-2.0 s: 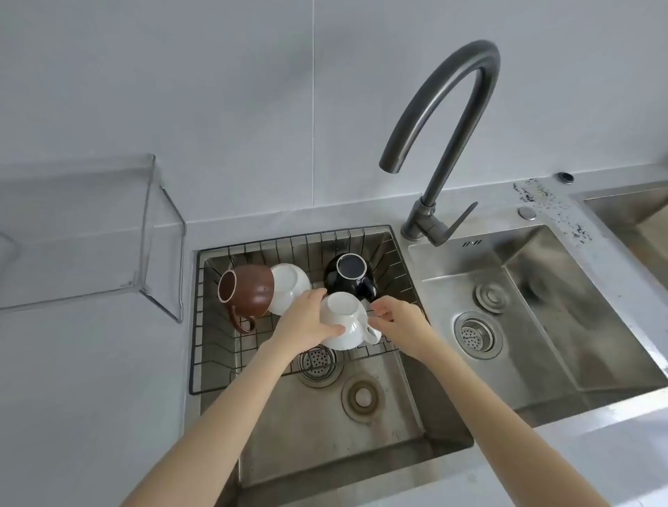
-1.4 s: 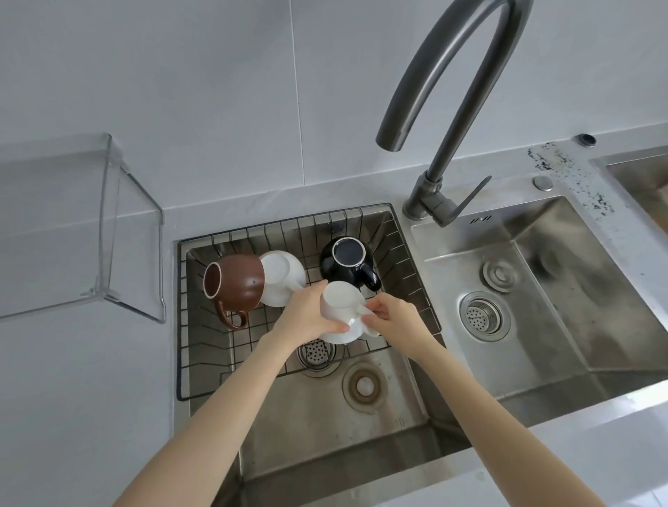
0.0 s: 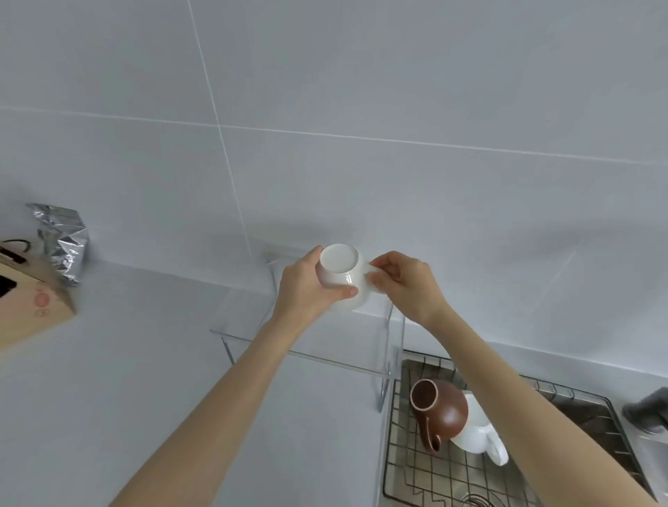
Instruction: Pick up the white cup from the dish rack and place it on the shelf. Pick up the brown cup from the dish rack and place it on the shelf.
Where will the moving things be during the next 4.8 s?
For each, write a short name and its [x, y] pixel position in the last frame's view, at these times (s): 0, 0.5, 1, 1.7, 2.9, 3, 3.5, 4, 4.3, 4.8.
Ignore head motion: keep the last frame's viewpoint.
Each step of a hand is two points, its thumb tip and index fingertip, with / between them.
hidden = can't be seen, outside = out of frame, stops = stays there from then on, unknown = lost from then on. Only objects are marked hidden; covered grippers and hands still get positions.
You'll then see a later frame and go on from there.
white ceramic cup: [343, 275] [295, 260] [286, 268] stops
brown ceramic cup: [438, 409] [438, 409] [438, 409] [438, 409] [448, 401] [446, 403] [442, 408] [451, 399] [495, 359] [435, 293]
left hand: [360, 291]/[335, 260] [301, 269]/[288, 244] [292, 272]/[279, 251] [292, 274]/[277, 253] [445, 395]/[443, 378] [436, 402]/[437, 380] [447, 419]/[436, 373] [462, 405]/[445, 365] [512, 358]/[481, 319] [434, 329]/[409, 264]
right hand: [373, 273]/[369, 271] [314, 257]/[312, 254] [305, 264]/[302, 261] [303, 264]/[306, 258] [449, 425]/[444, 420] [446, 431]/[441, 427] [424, 443]/[425, 443] [441, 437]/[440, 432] [513, 398]/[503, 389] [502, 307]/[478, 307]

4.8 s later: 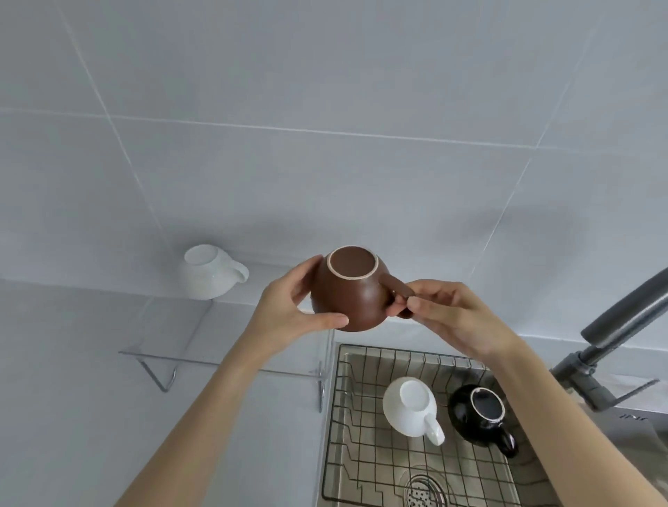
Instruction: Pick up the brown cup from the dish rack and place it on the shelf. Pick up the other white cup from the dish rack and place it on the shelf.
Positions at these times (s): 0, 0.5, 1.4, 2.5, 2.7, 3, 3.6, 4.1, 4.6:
brown ceramic cup: [353, 290] [285, 276] [287, 279] stops
white ceramic cup: [410, 407] [410, 407] [410, 407] [410, 407] [410, 407] [407, 405] [405, 409] [415, 379] [362, 305]
left hand: [348, 328]/[328, 261] [284, 304]/[273, 258] [288, 302]/[277, 262] [347, 308]/[343, 285] [412, 374]/[404, 337] [411, 418]/[403, 365] [403, 428]/[406, 373] [423, 401]/[407, 341] [373, 341]/[343, 274]
right hand: [407, 300]/[391, 301] [328, 280]/[316, 275] [328, 280]/[319, 279] [389, 312]/[378, 300] [422, 362]/[415, 353] [430, 417]/[435, 402] [429, 428]/[430, 427] [451, 388]/[448, 378] [404, 315]/[399, 305]

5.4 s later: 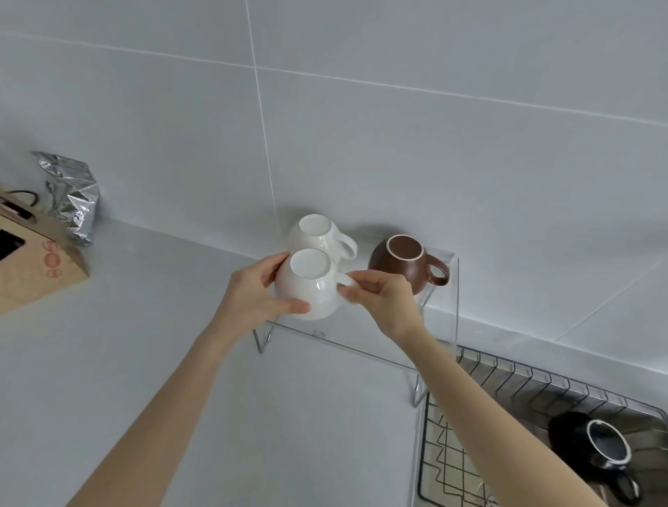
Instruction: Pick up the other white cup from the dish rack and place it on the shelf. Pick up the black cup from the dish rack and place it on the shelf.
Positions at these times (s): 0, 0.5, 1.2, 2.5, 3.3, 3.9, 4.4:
white ceramic cup: [310, 283] [299, 289] [297, 288] hidden [296, 288] stops
black ceramic cup: [590, 446] [590, 446] [590, 446] [603, 447] [621, 365] [426, 313] [400, 314]
left hand: [310, 315]/[297, 258] [298, 318]/[286, 263] [309, 321]/[281, 249] [596, 477]/[580, 406] [622, 396]/[577, 318] [442, 340]/[406, 284] [408, 337]/[382, 304]
right hand: [342, 290]/[340, 280] [327, 295]/[326, 287] [339, 293]/[342, 273] [628, 479]/[628, 476] [657, 382]/[661, 379] [461, 310]/[457, 309] [431, 311]/[428, 312]

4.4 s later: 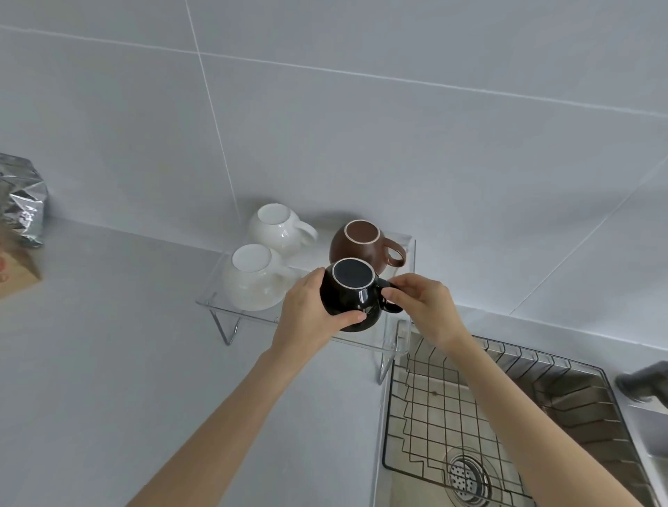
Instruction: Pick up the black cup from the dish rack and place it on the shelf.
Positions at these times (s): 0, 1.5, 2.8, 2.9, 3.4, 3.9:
brown ceramic cup: [361, 246] [361, 247] [349, 240] stops
left hand: [364, 316]/[339, 286] [364, 256]/[350, 220] [278, 256]/[264, 217] [269, 281]/[248, 231] [258, 299]/[244, 250] [256, 298]/[243, 248]
right hand: [385, 290]/[382, 291] [400, 256]/[395, 246] [346, 249]/[338, 233] [312, 261]/[303, 246] [299, 282]/[290, 275] [296, 284]/[289, 277]

